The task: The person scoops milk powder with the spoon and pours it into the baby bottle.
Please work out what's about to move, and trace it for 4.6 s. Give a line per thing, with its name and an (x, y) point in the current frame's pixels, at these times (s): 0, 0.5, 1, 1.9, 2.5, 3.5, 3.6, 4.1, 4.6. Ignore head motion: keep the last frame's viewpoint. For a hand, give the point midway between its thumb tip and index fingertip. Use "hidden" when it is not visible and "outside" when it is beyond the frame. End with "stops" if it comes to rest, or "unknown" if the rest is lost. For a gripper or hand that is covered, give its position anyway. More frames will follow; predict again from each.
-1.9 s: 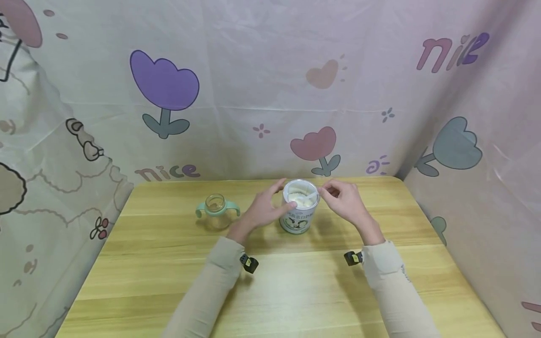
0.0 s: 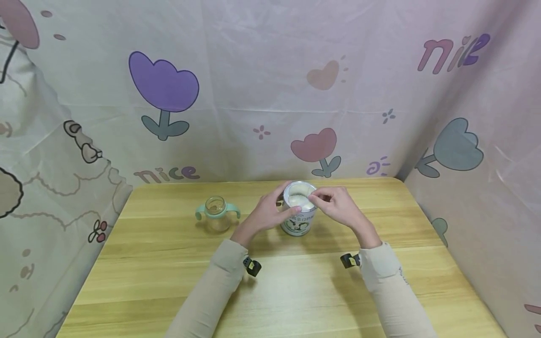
white plastic measuring spoon: (308, 199) (309, 195) (311, 192) (315, 187) (299, 182) (264, 185) (261, 185) (248, 188) (239, 190)
left hand: (294, 195) (294, 196) (293, 196) (287, 187) (262, 179) (221, 191) (219, 192) (213, 200) (208, 205)
right hand: (305, 200) (311, 192) (321, 189) (326, 183) (311, 179) (275, 181) (273, 181) (258, 183) (248, 185)

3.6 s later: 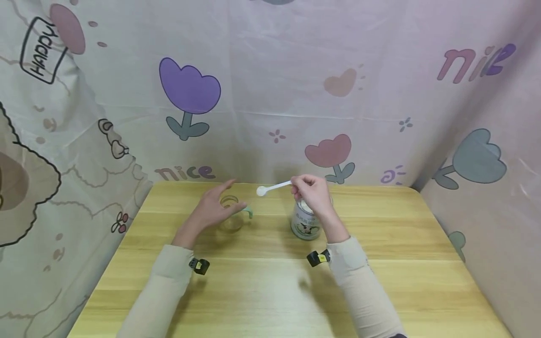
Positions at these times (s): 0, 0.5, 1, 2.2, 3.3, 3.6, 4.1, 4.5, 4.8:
white plastic measuring spoon: (275, 187) (263, 188) (253, 190) (243, 195) stops
left hand: (234, 191) (228, 199) (223, 204) stops
right hand: (286, 183) (272, 184) (262, 186) (249, 190) stops

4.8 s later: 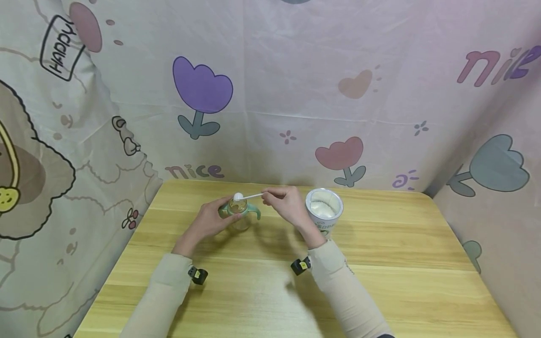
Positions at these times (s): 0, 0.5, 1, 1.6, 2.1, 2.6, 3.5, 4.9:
white plastic measuring spoon: (249, 196) (250, 197) (249, 199) (249, 196) (251, 197) (252, 194) (267, 188) (315, 186)
left hand: (231, 206) (230, 206) (230, 206) (231, 206) (231, 207) (231, 206) (238, 195) (276, 191)
right hand: (257, 195) (257, 195) (257, 197) (258, 195) (258, 193) (259, 190) (276, 184) (326, 184)

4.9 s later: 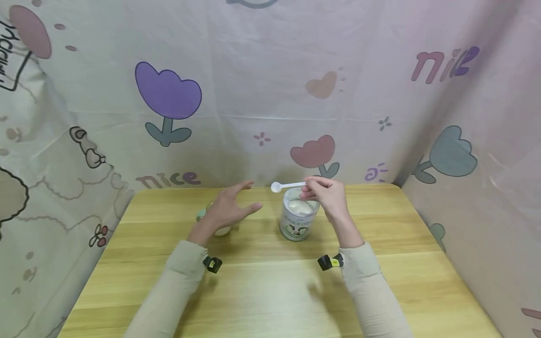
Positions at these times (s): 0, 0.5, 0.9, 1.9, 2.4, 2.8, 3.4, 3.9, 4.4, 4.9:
white plastic measuring spoon: (290, 185) (300, 188) (307, 190) (311, 198) (308, 200) (305, 201) (301, 202) stops
left hand: (252, 193) (267, 195) (276, 197) (290, 202) stops
right hand: (301, 183) (312, 184) (319, 186) (320, 194) (314, 195) (309, 196) (299, 204) stops

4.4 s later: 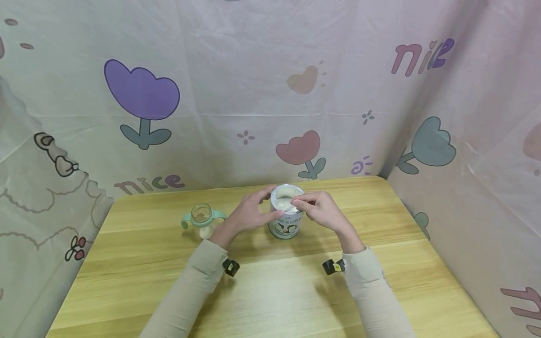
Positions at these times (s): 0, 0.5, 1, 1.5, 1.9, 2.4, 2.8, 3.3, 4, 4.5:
white plastic measuring spoon: (290, 204) (291, 204) (291, 205) (290, 205) (296, 200) (294, 198) (297, 196) (296, 190) (284, 187) (263, 187)
left hand: (278, 201) (278, 200) (278, 201) (277, 200) (278, 200) (278, 200) (277, 200) (261, 194) (234, 192) (213, 195)
right hand: (287, 205) (288, 205) (288, 208) (287, 207) (298, 193) (302, 189) (307, 188) (307, 183) (295, 179) (274, 180)

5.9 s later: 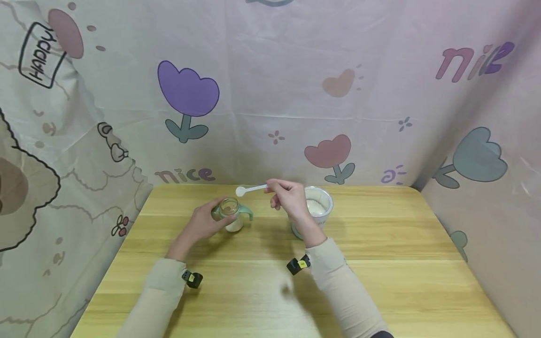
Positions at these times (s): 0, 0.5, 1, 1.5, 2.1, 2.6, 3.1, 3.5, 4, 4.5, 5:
white plastic measuring spoon: (253, 189) (247, 191) (245, 193) (242, 195) (238, 198) (238, 200) (238, 200) (238, 200) (238, 200) (242, 198) (249, 196)
right hand: (261, 183) (254, 185) (252, 188) (248, 193) (245, 197) (245, 200) (246, 201) (247, 201) (246, 200) (249, 195) (257, 189)

